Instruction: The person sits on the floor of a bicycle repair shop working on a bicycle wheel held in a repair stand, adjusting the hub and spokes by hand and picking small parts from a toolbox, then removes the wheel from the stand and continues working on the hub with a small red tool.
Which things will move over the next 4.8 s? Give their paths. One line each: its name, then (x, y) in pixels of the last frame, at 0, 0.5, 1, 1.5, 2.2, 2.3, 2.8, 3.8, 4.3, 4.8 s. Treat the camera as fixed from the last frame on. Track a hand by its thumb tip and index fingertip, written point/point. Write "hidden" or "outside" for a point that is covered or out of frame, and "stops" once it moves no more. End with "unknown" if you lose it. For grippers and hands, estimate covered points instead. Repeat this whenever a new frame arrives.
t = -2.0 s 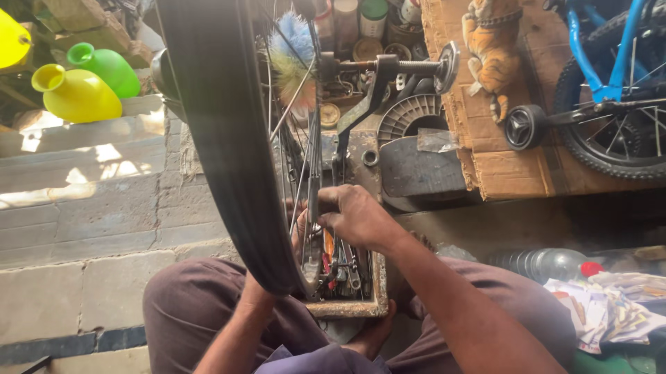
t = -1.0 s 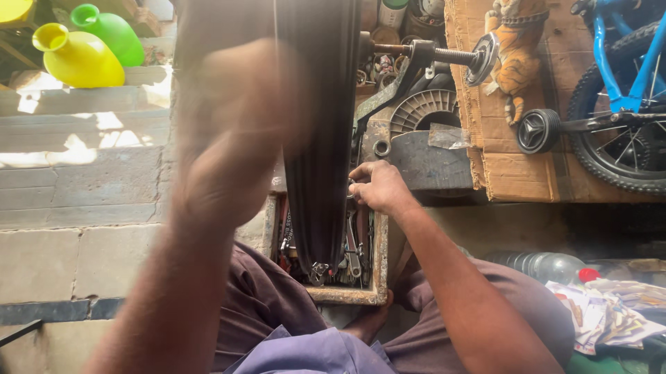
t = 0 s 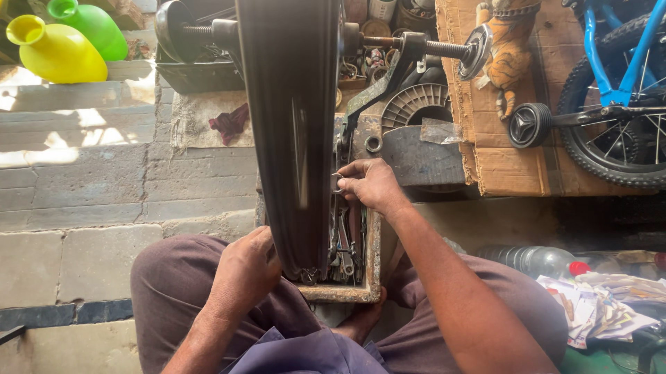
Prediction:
black spoked bicycle wheel: (291, 130) (286, 130) (277, 133) (283, 133) (277, 134) (276, 134) (274, 135) (272, 135) (283, 138) (276, 133)
left hand: (284, 244)/(282, 240) (293, 255)/(288, 248) (289, 259)/(290, 258) (289, 259)/(292, 258) (294, 260)/(293, 259) (298, 259)/(296, 258) (300, 259)/(298, 260) (299, 265)/(301, 258) (307, 310)/(257, 239) (313, 266)/(289, 250)

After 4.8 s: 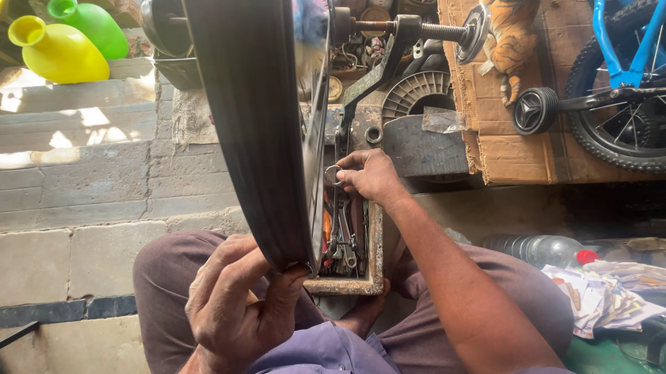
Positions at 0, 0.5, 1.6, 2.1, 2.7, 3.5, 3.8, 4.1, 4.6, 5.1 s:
black spoked bicycle wheel: (260, 125) (246, 125) (221, 112) (213, 97) (242, 94) (220, 97) (199, 103) (205, 107) (199, 114) (206, 118)
round metal spoke wrench: (334, 176) (334, 175) (315, 169) (310, 171) (315, 186) (316, 186) (304, 201) (304, 205) (303, 211) (301, 217)
left hand: (304, 262)/(279, 245) (301, 250)/(304, 229) (304, 176)/(299, 158) (315, 181)/(313, 159) (309, 176)/(308, 163) (306, 201)/(306, 171) (311, 197)/(307, 193) (328, 195)/(316, 189) (283, 175)/(286, 165) (301, 214)/(309, 202)
right hand: (340, 174)/(339, 166) (341, 174)/(338, 165) (321, 171)/(318, 161) (311, 174)/(314, 160) (309, 185)/(298, 174) (324, 179)/(316, 174) (325, 142)/(321, 135) (307, 167)/(306, 148) (304, 167)/(309, 150) (305, 166)/(313, 146)

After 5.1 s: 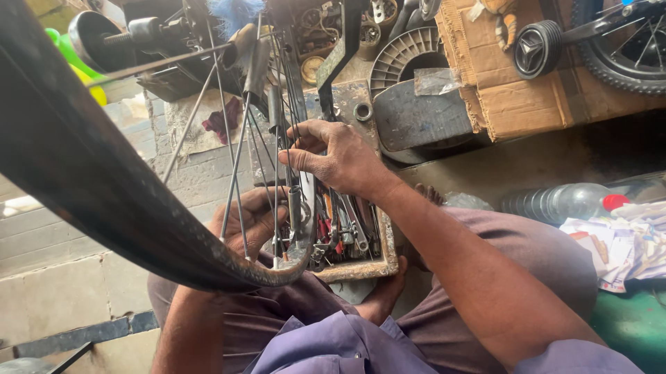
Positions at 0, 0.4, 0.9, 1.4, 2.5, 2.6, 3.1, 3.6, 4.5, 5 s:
black spoked bicycle wheel: (172, 130) (170, 131) (168, 131) (153, 136) (165, 136) (165, 136) (168, 134) (160, 130) (239, 128) (246, 129)
round metal spoke wrench: (288, 211) (287, 214) (285, 218) (268, 230) (292, 197) (292, 197) (297, 199) (300, 202) (331, 155) (327, 161)
left hand: (284, 209)/(295, 194) (310, 214)/(288, 202) (271, 222)/(281, 204) (253, 243)/(286, 212) (288, 199)/(297, 186) (289, 197)/(296, 185) (312, 198)/(307, 195) (140, 121)/(138, 101) (267, 217)/(263, 206) (268, 239)/(267, 226)
right hand: (282, 158)/(292, 136) (280, 161)/(300, 139) (289, 168)/(303, 171) (282, 160)/(302, 173) (288, 164)/(288, 162) (287, 165)/(289, 162) (301, 169)/(302, 168) (305, 204)/(310, 195) (332, 160)/(337, 157) (330, 164)/(332, 157)

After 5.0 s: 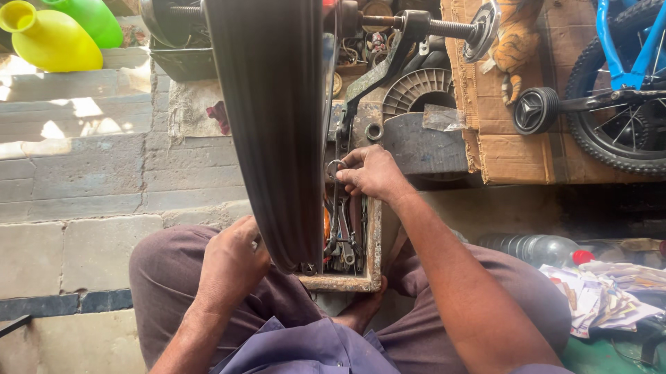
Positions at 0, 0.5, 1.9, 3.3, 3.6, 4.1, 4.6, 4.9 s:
black spoked bicycle wheel: (273, 125) (287, 125) (276, 124) (263, 129) (267, 132) (217, 123) (213, 109) (230, 120)
round metal spoke wrench: (336, 171) (339, 169) (333, 170) (335, 171) (335, 171) (334, 174) (342, 150) (336, 171)
left hand: (271, 233)/(271, 221) (277, 235)/(279, 228) (297, 255)/(292, 251) (312, 266)/(281, 240) (300, 262)/(276, 244) (289, 260)/(296, 238) (281, 174)/(303, 164) (322, 216)/(299, 177)
right hand: (339, 174)/(341, 168) (337, 174)/(338, 169) (336, 174)/(337, 168) (339, 175)/(339, 171) (338, 175)/(338, 171) (338, 178)/(338, 173) (349, 160)/(335, 130) (337, 174)/(332, 156)

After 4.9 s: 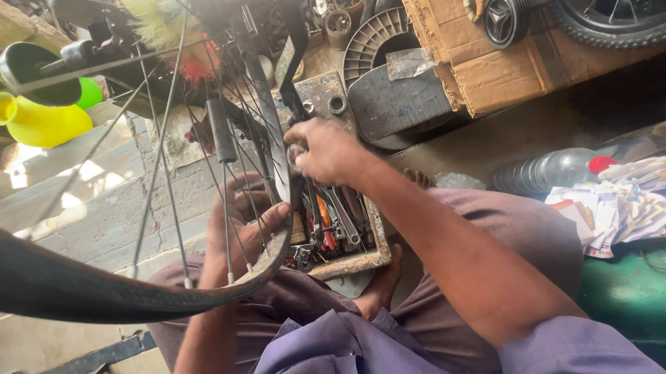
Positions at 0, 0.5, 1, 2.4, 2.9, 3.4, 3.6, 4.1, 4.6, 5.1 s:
black spoked bicycle wheel: (156, 145) (135, 149) (124, 157) (136, 155) (132, 158) (129, 157) (125, 159) (128, 163) (122, 161) (130, 163)
round metal spoke wrench: (296, 156) (283, 195) (271, 199) (271, 194) (272, 197) (269, 215) (273, 209) (265, 214) (262, 227) (264, 219)
left hand: (287, 208)/(257, 176) (232, 156)/(204, 134) (253, 194)/(250, 175) (262, 192)/(277, 184) (261, 190)/(267, 179) (259, 225)/(274, 205) (284, 213)/(262, 205) (261, 208)/(269, 194) (255, 235)/(267, 218) (245, 196)/(242, 181)
right hand: (296, 159)/(288, 142) (284, 194)/(280, 182) (270, 196)/(260, 182) (278, 197)/(284, 173) (281, 198)/(290, 182) (287, 215)/(290, 195) (286, 205)/(278, 177) (264, 201)/(262, 172) (245, 202)/(249, 180) (258, 181)/(266, 132)

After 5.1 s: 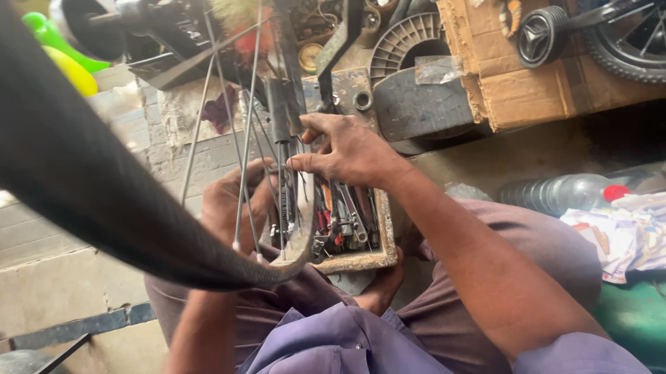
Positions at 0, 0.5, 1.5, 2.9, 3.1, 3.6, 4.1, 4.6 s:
black spoked bicycle wheel: (166, 130) (173, 129) (189, 84) (160, 97) (154, 95) (212, 61) (244, 54) (246, 63)
round metal spoke wrench: (292, 204) (295, 197) (294, 199) (293, 200) (297, 200) (303, 183) (304, 189) (351, 95)
left hand: (275, 178)/(271, 164) (287, 208)/(285, 187) (295, 220)/(293, 202) (294, 192)/(293, 181) (286, 242)/(292, 194) (304, 193)/(293, 183) (282, 178)/(283, 169) unknown
right hand: (292, 165)/(302, 118) (296, 167)/(305, 117) (296, 166)/(311, 118) (297, 189)/(311, 146) (298, 190)/(312, 149) (309, 178)/(312, 157) (311, 195)/(314, 186) (356, 106)/(346, 75)

